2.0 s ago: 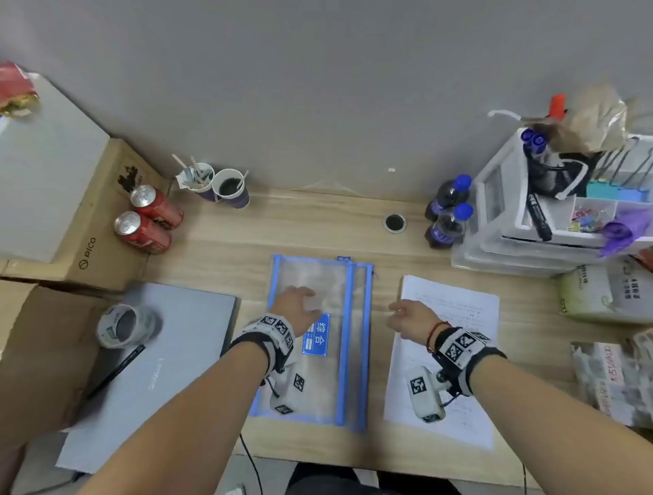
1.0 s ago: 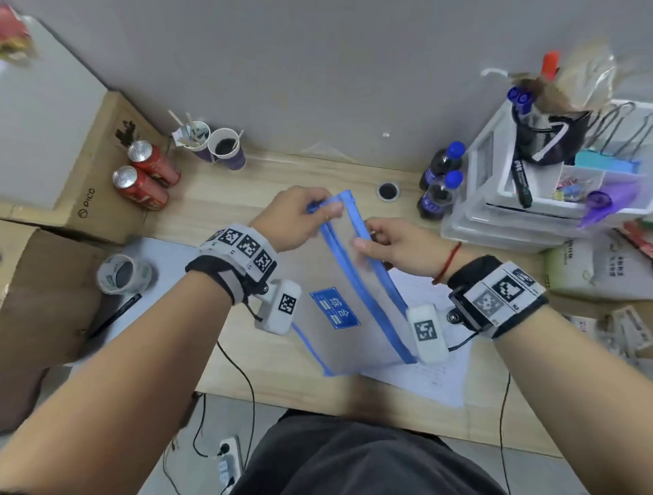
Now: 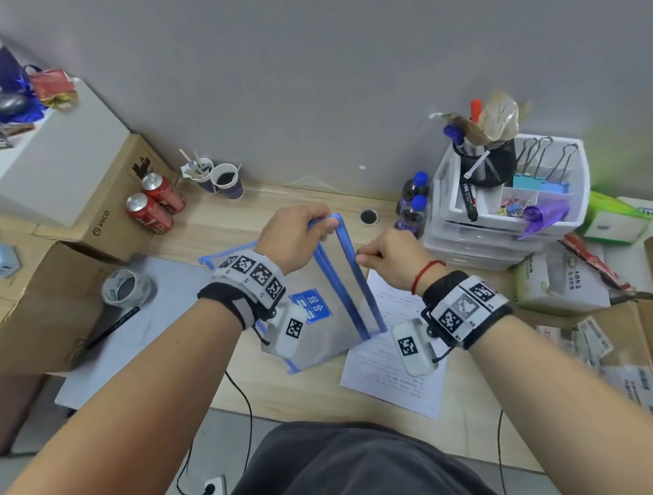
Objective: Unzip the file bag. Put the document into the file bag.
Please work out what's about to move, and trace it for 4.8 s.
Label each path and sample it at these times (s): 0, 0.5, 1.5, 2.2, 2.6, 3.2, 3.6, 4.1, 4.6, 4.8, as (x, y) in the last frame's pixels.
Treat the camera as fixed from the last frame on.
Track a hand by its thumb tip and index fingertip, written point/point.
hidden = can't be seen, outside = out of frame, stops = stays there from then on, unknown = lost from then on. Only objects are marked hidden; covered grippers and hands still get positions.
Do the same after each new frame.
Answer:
clear mesh file bag with blue trim: (304, 294) (314, 284) (322, 316) (308, 313) (319, 318) (270, 304) stops
printed white paper document: (398, 345) (398, 345) (398, 345) (398, 345) (398, 345) (401, 333) (396, 333) (416, 289) (412, 277) (413, 284)
left hand: (336, 216)/(331, 232) (317, 196)/(313, 213) (327, 279)/(328, 284) (337, 288)/(338, 270) (317, 287)/(329, 266) (328, 303)/(333, 280) (384, 331)/(372, 322) (375, 283)/(377, 269) (369, 279)/(367, 261) (356, 287)/(358, 278)
right hand: (355, 254)/(361, 273) (402, 340)/(403, 335) (324, 291)/(336, 274) (336, 305)/(327, 273) (376, 307)/(374, 297) (420, 342)/(456, 329) (415, 340)/(443, 324) (426, 308)/(431, 290) (428, 294)/(435, 273) (428, 295)/(431, 279)

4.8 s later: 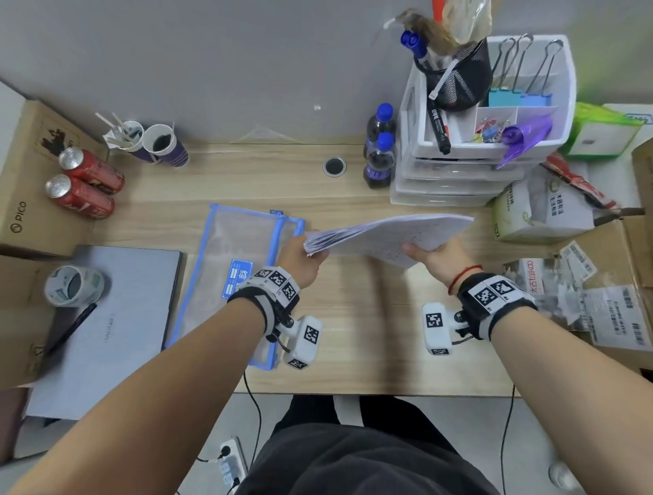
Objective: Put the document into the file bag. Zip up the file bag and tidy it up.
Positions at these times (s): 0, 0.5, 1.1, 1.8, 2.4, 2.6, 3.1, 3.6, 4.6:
clear mesh file bag with blue trim: (239, 281) (239, 281) (239, 281) (263, 269) (275, 264) (278, 268) (285, 277) (308, 267) (291, 251)
printed white paper document: (386, 236) (368, 236) (353, 278) (341, 277) (346, 265) (347, 268) (334, 273) (297, 267) (279, 251)
left hand: (325, 248)/(327, 238) (325, 259)/(328, 260) (305, 273)/(295, 277) (292, 276)/(299, 275) (301, 309)/(315, 253) (307, 314)/(318, 255) (318, 310)/(323, 253) (330, 298)/(334, 240) (330, 272)/(319, 244)
right hand: (403, 245)/(405, 227) (396, 241)/(395, 243) (376, 276)/(388, 281) (367, 270)/(376, 272) (374, 257)/(391, 259) (374, 259)/(391, 261) (356, 270)/(356, 264) (348, 282)/(343, 281) (326, 294)/(326, 299)

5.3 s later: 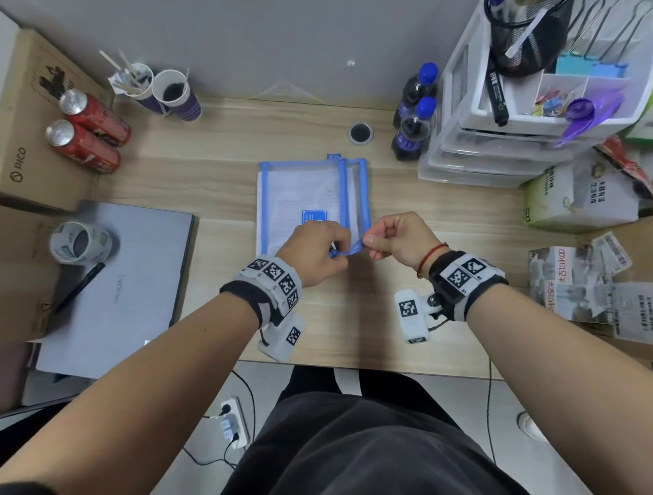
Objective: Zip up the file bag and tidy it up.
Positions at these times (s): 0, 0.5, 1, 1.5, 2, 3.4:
clear mesh file bag with blue trim: (311, 209) (364, 191) (349, 191) (312, 227) (306, 219) (289, 147)
printed white paper document: (306, 209) (364, 189) (344, 189) (307, 228) (304, 224) (289, 151)
left hand: (340, 260)/(341, 258) (321, 239)/(326, 221) (302, 230)/(300, 235) (351, 257)/(340, 256) (250, 207)/(239, 206) (269, 189)/(270, 163)
right hand: (366, 241)/(367, 242) (369, 215)/(374, 218) (430, 179)/(437, 183) (340, 218)/(341, 223) (318, 182)/(324, 187) (331, 190)/(339, 172)

